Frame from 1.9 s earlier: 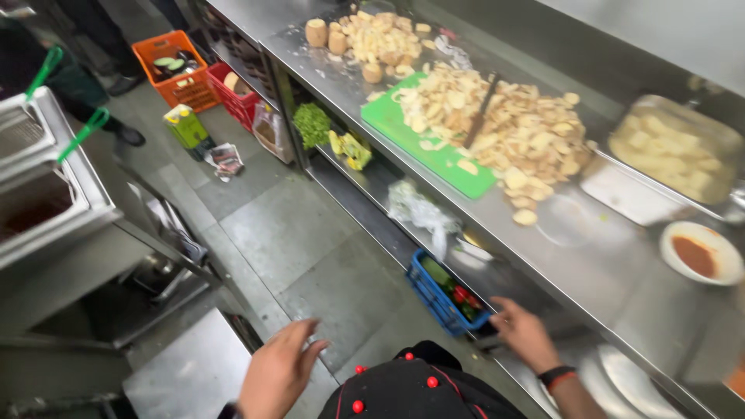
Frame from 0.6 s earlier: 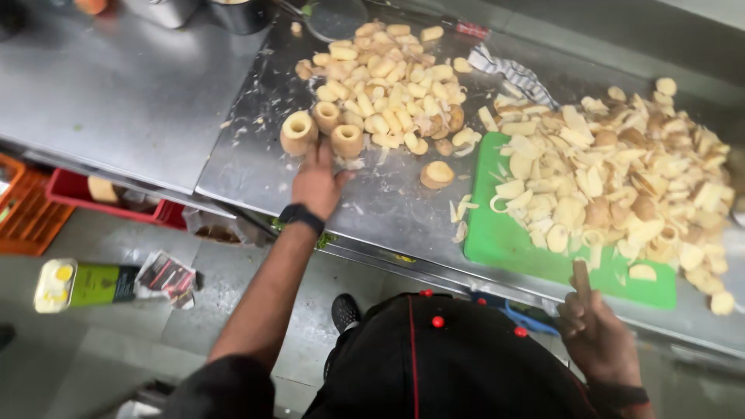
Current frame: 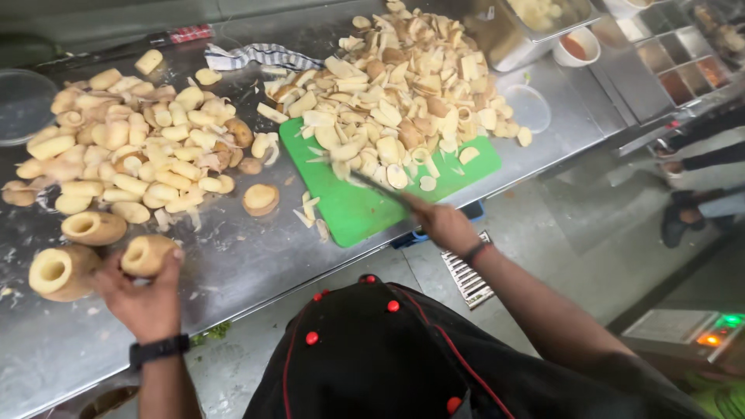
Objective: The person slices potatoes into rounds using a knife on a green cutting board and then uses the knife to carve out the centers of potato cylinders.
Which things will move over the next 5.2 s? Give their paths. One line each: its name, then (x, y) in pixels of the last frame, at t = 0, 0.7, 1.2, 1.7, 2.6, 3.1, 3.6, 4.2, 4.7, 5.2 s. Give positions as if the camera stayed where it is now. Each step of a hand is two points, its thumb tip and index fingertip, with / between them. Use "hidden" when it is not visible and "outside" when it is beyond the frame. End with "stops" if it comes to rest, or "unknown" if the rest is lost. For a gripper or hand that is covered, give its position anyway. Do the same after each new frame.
long kitchen knife: (390, 194) (389, 265) (400, 231) (351, 241) (382, 215) (376, 213) (377, 209) (396, 212) (390, 215) (375, 225)
hollowed potato: (148, 256) outside (325, 260) (327, 245) (343, 244) (346, 246) (346, 245) (345, 243) (348, 244) (349, 238)
left hand: (177, 254)/(131, 256) outside (345, 269)/(311, 246) (335, 262)/(321, 232) (342, 264)/(338, 237) (345, 266)/(342, 237) (342, 263)/(339, 237) (341, 266)/(339, 239) (347, 271)/(336, 240) (340, 270)/(336, 243)
right hand: (416, 215)/(405, 189) (419, 283)/(415, 267) (419, 267)/(407, 227) (394, 295)/(379, 255) (392, 287)/(383, 256) (383, 295)/(375, 252) (374, 291)/(365, 251) (386, 304)/(379, 261) (394, 313)/(386, 271) (391, 319)/(378, 279)

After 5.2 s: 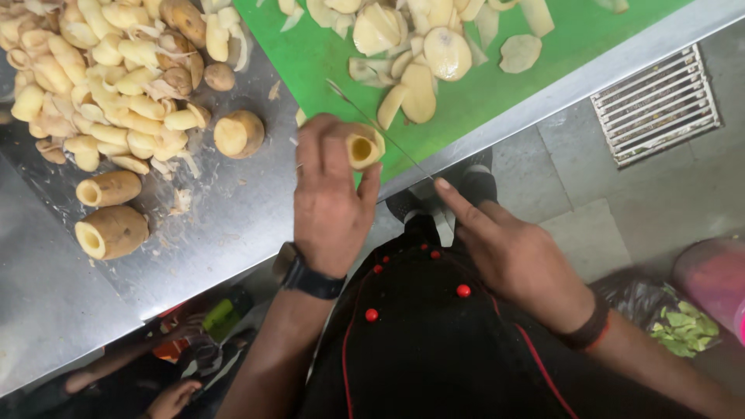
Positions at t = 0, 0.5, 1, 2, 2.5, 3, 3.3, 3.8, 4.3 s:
long kitchen knife: (393, 143) (390, 157) (374, 150) (377, 137) (390, 163) (369, 155) (353, 141) (353, 137) (381, 149)
hollowed potato: (362, 147) (366, 154) (369, 149) (355, 156) (354, 164) stops
left hand: (377, 169)/(356, 133) (370, 167)/(358, 135) (365, 168)/(358, 139) (368, 174)/(350, 137) (363, 180)/(348, 145) (367, 178)/(344, 148) (379, 178)/(346, 147) (380, 182)/(344, 146) (372, 182)/(340, 145)
right hand: (465, 239)/(441, 185) (454, 237)/(427, 180) (457, 251)/(435, 193) (458, 232)/(430, 177) (462, 232)/(434, 181) (454, 231)/(419, 184) (450, 233)/(417, 185) (444, 230)/(414, 176) (466, 241)/(437, 190)

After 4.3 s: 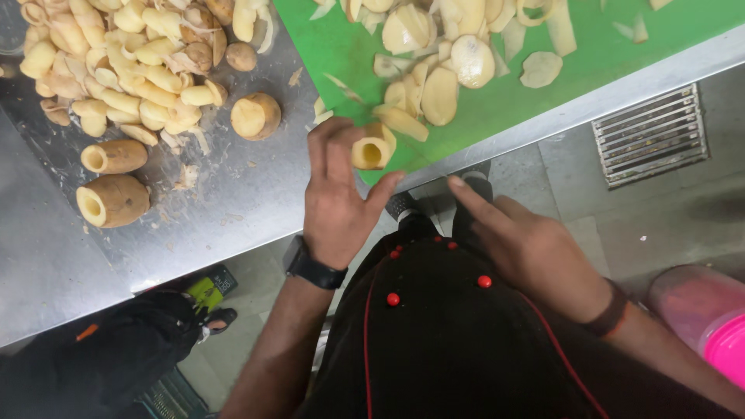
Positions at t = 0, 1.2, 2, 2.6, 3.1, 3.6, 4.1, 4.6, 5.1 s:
long kitchen knife: (402, 137) (407, 145) (370, 143) (404, 160) (389, 159) (431, 150) (420, 168) (398, 169) (423, 159)
left hand: (390, 170)/(364, 129) (382, 174)/(362, 137) (383, 171)/(362, 139) (378, 177)/(361, 141) (380, 173)/(360, 140) (376, 179)/(368, 139) (372, 183)/(368, 152) (373, 175)/(360, 144) (376, 180)/(364, 145)
right hand: (479, 235)/(456, 182) (480, 235)/(457, 182) (464, 229)/(427, 179) (477, 240)/(451, 189) (463, 245)/(440, 190) (492, 240)/(472, 187) (496, 252)/(470, 199) (481, 254)/(452, 199) (495, 248)/(475, 190)

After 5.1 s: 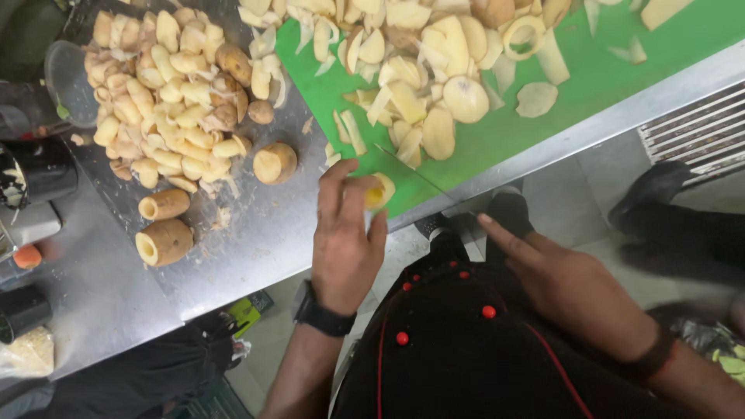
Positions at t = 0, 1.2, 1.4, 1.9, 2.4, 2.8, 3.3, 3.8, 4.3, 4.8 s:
long kitchen knife: (433, 186) (408, 205) (423, 196) (419, 200) (433, 184) (408, 202) (429, 142) (414, 169) (415, 183) (439, 170)
hollowed potato: (376, 191) (375, 191) (377, 191) (380, 195) (378, 184) (374, 190) (373, 176) (370, 154) (372, 149) (356, 179)
left hand: (386, 211)/(372, 179) (385, 206)/(360, 177) (378, 210)/(367, 185) (376, 211)/(377, 186) (381, 207)/(372, 180) (369, 206)/(368, 180) (384, 184)/(355, 139) (370, 169)/(358, 141) (358, 157)/(356, 134) (372, 183)/(339, 165)
right hand: (512, 272)/(486, 215) (494, 282)/(465, 227) (500, 286)/(466, 225) (505, 274)/(467, 219) (509, 274)/(474, 216) (497, 286)/(466, 229) (503, 237)/(485, 179) (482, 263)/(456, 208) (477, 262)/(453, 208) (497, 270)/(489, 208)

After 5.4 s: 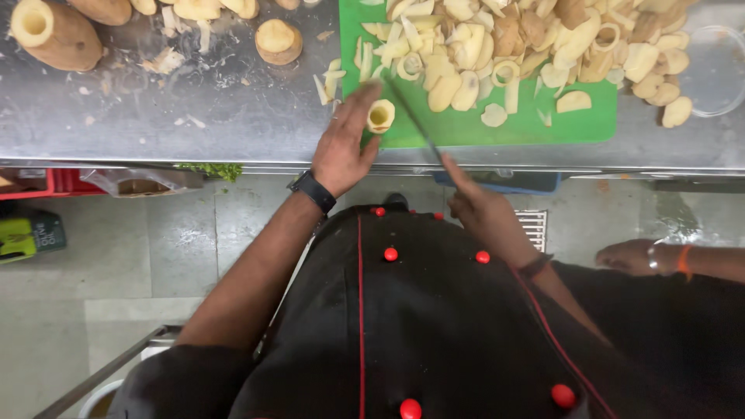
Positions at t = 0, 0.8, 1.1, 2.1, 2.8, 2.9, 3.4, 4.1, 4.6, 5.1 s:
long kitchen knife: (419, 126) (409, 127) (393, 118) (393, 121) (401, 137) (416, 151) (422, 143) (441, 97) (465, 99) (426, 111)
hollowed potato: (380, 115) (386, 122) (391, 127) (396, 129) (393, 129) (395, 132) (394, 134) (388, 131) (415, 43) (381, 106)
left hand: (378, 140)/(372, 89) (396, 145)/(383, 102) (402, 144)/(389, 113) (398, 145)/(394, 115) (396, 144)/(391, 113) (394, 147)/(394, 115) (389, 149)/(400, 116) (392, 141)/(378, 101) (374, 25)/(412, 28) (380, 129)/(378, 93)
right hand: (450, 205)/(447, 152) (445, 197)/(438, 148) (435, 200)/(428, 149) (447, 197)/(436, 150) (456, 203)/(438, 161) (464, 211)/(449, 167) (469, 214)/(458, 168) (480, 188)/(481, 135) (503, 175)/(495, 125) (467, 191)/(464, 144)

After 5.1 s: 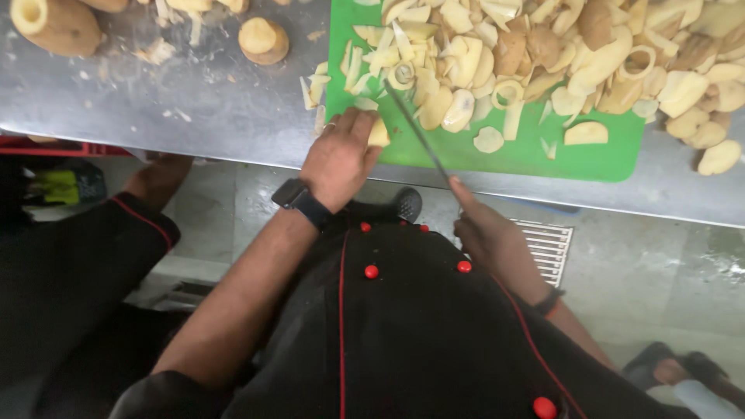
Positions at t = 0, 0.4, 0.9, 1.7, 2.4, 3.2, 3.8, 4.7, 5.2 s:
long kitchen knife: (423, 142) (400, 150) (413, 173) (465, 137) (691, 135) (516, 116) (465, 121) (581, 100) (501, 152)
hollowed potato: (376, 132) (376, 129) (375, 125) (372, 102) hidden hidden hidden hidden hidden
slender hollowed potato: (105, 2) (105, 2) (105, 2) (105, 2) (105, 2) (105, 2) (105, 2) (222, 44) (409, 143)
left hand: (374, 155)/(374, 118) (373, 147)/(369, 114) (373, 146)/(367, 111) (338, 66)/(375, 65) unknown
right hand: (457, 230)/(458, 182) (438, 237)/(434, 184) (457, 260)/(448, 211) (483, 240)/(491, 181) (617, 218)/(679, 175) (541, 173)/(564, 118) (510, 197)/(521, 140) (582, 177)/(603, 120) (533, 237)/(541, 184)

